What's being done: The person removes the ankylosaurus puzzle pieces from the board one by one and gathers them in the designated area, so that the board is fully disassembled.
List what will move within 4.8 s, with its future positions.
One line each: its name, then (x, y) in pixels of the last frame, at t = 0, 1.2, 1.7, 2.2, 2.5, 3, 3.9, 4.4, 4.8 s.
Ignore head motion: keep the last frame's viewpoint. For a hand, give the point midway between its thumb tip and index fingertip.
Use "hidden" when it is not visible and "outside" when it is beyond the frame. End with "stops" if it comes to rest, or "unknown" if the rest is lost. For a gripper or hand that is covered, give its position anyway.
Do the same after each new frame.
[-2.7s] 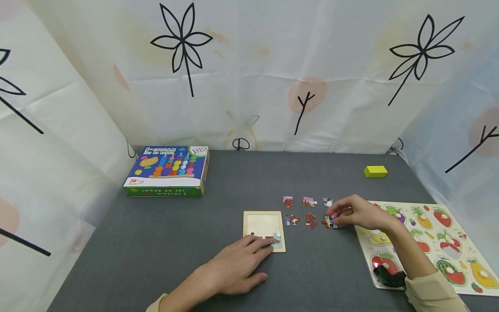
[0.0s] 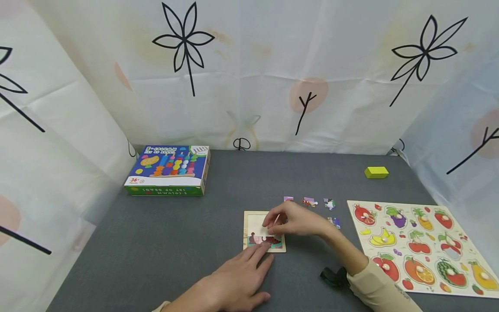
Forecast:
teal and red corner puzzle piece: (253, 240) (254, 240) (266, 237) (289, 237) (295, 242) stops
right hand: (267, 232) (253, 238) (266, 232) (288, 232) (294, 237) (293, 240) (292, 237) (282, 235) (272, 234)

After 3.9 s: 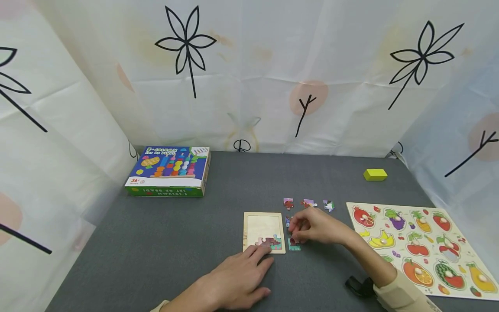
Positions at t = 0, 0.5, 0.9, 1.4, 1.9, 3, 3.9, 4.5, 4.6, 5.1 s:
red puzzle piece with teal edge: (266, 241) (266, 241) (266, 241) (265, 243) (265, 243) (275, 241) (312, 243) (315, 245) stops
right hand: (291, 238) (282, 236) (272, 235) (264, 240) (262, 243) (275, 238) (312, 242) (315, 244) (315, 243) (311, 240)

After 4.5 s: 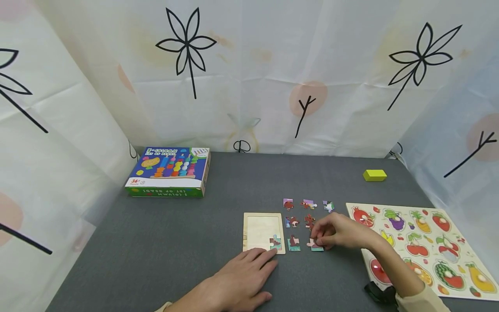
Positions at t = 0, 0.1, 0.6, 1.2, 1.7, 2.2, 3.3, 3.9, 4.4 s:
mostly teal corner puzzle piece: (276, 243) (276, 243) (276, 243) (276, 243) (276, 243) (276, 243) (310, 238) (333, 241) (337, 245)
right hand: (315, 244) (315, 243) (311, 240) (292, 241) (277, 240) (276, 242) (311, 235) (333, 237) (337, 242)

